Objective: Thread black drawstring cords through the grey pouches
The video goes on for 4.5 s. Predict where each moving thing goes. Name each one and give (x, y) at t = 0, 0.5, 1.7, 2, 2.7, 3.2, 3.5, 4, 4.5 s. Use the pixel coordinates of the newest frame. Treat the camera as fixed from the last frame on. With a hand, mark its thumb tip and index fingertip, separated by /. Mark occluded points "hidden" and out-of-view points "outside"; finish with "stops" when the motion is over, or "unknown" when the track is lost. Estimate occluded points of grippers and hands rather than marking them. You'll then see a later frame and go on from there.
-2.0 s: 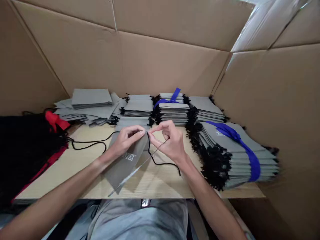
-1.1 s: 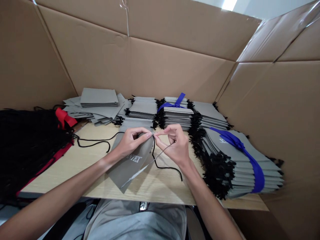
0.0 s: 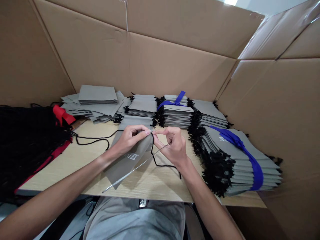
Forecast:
grey INTEX pouch: (129, 161) (129, 161) (131, 163) (131, 163) (130, 162) (131, 161) (132, 158) (140, 155) (143, 152)
long metal threading needle: (135, 169) (136, 167) (133, 163) (134, 162) (134, 167) (134, 165) (136, 162) (216, 130) (211, 136)
black drawstring cord: (154, 158) (153, 159) (153, 158) (154, 159) (153, 158) (154, 159) (155, 159) (163, 160) (165, 161)
left hand: (152, 132)/(149, 139) (152, 133)/(149, 139) (151, 132)/(149, 138) (150, 131)/(149, 137) (151, 132)/(149, 138) (150, 132)/(149, 136) (150, 130)/(149, 135) (153, 133)/(153, 134) (152, 133)/(153, 134)
right hand: (155, 135)/(161, 133) (155, 137)/(155, 136) (156, 137)/(156, 139) (158, 135)/(157, 139) (155, 136)/(156, 135) (156, 136)/(155, 135) (158, 134)/(156, 134) (155, 132)/(177, 136) (154, 134)/(174, 139)

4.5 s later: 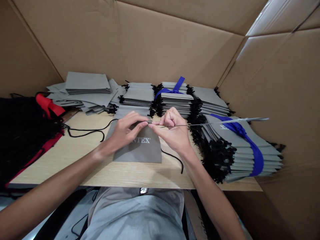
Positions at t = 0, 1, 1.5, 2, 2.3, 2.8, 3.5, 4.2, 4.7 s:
grey INTEX pouch: (138, 143) (136, 145) (132, 154) (134, 151) (134, 147) stops
long metal threading needle: (213, 123) (206, 131) (206, 128) (207, 128) (204, 128) (203, 135) (204, 133) (203, 143) (200, 146)
left hand: (147, 123)/(150, 123) (150, 126)/(152, 128) (151, 128)/(149, 134) (150, 126)/(150, 129) (150, 127)/(151, 129) (149, 124)/(150, 124) (147, 122)/(146, 124) stops
right hand: (149, 123)/(172, 127) (155, 128)/(171, 129) (147, 129)/(170, 128) (151, 127)/(171, 129) stops

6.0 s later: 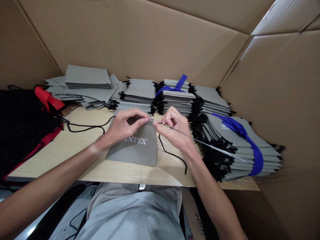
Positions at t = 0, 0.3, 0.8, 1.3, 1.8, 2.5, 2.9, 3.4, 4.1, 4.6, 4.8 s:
black drawstring cord: (165, 150) (165, 150) (165, 151) (164, 150) (164, 150) (164, 150) (162, 148) (152, 148) (153, 152) stops
left hand: (148, 119)/(149, 120) (149, 120)/(150, 121) (149, 121)/(150, 121) (149, 120)/(150, 121) (149, 120)/(150, 122) (149, 120)/(149, 122) (146, 114)/(142, 116) (143, 113)/(137, 113) (151, 120)/(150, 121) stops
right hand: (155, 123)/(173, 127) (157, 124)/(172, 128) (158, 125)/(173, 128) (157, 124)/(172, 127) (156, 125)/(172, 127) (158, 125)/(172, 128) (159, 111)/(174, 121) (166, 126)/(164, 126) (157, 122)/(162, 121) (158, 122)/(163, 126) (158, 123)/(162, 126)

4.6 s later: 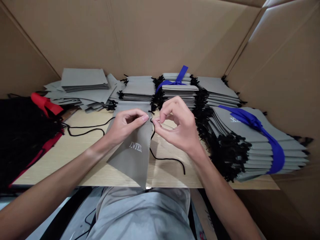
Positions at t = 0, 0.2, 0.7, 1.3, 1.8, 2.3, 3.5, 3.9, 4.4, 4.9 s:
grey INTEX pouch: (133, 150) (132, 150) (131, 151) (132, 150) (133, 151) (137, 144) (138, 141) stops
black drawstring cord: (152, 153) (151, 153) (152, 155) (153, 156) (155, 157) (162, 151) stops
right hand: (156, 121)/(162, 124) (156, 121)/(161, 125) (153, 123)/(160, 124) (152, 122)/(160, 124) (153, 123)/(160, 125) (153, 123)/(163, 122) (152, 122)/(161, 119) (151, 121)/(161, 119) (149, 123)/(159, 118) (152, 122)/(162, 116)

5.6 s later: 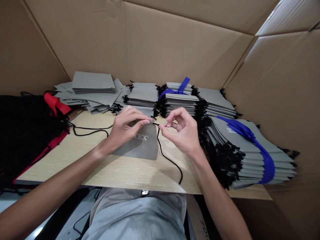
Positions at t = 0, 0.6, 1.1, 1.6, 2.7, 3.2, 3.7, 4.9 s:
grey INTEX pouch: (138, 141) (139, 144) (153, 134) (158, 131) (156, 130) (143, 142) (133, 143) (128, 157)
black drawstring cord: (162, 153) (162, 154) (174, 157) (177, 155) (180, 145) (179, 154) (176, 155) (162, 141)
left hand: (149, 120)/(151, 122) (150, 122)/(152, 121) (135, 105)/(140, 110) (140, 112)/(138, 115) (135, 113)/(135, 109) (132, 110)/(141, 112) (146, 121)/(148, 122) (146, 134)/(148, 136)
right hand: (160, 126)/(169, 122) (154, 129)/(156, 120) (168, 115)/(169, 117) (175, 112)/(175, 114) (173, 113)/(173, 114) (158, 122)/(158, 123) (156, 120)/(156, 124) (154, 124)/(153, 124)

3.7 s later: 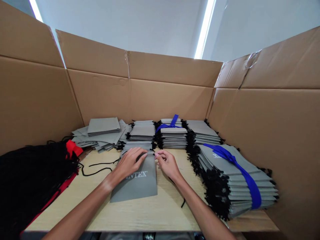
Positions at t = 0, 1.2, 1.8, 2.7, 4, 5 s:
grey INTEX pouch: (136, 177) (131, 193) (143, 194) (145, 193) (144, 190) hidden
long metal threading needle: hidden (152, 159) (159, 156) (152, 165) (149, 167) (162, 151)
black drawstring cord: (175, 186) (161, 172) (166, 172) (122, 170) (122, 170) hidden
black drawstring cord: (90, 175) (90, 175) (90, 175) (107, 169) (92, 162) (79, 185)
left hand: (146, 155)/(148, 155) (147, 168)/(149, 169) (154, 167)/(154, 168) (108, 167)/(116, 161) (108, 177)/(107, 182) unknown
right hand: (155, 153)/(155, 156) (153, 157)/(153, 156) (162, 151)/(161, 153) (147, 169)/(150, 169) (149, 167)/(150, 167) (167, 153)/(165, 154)

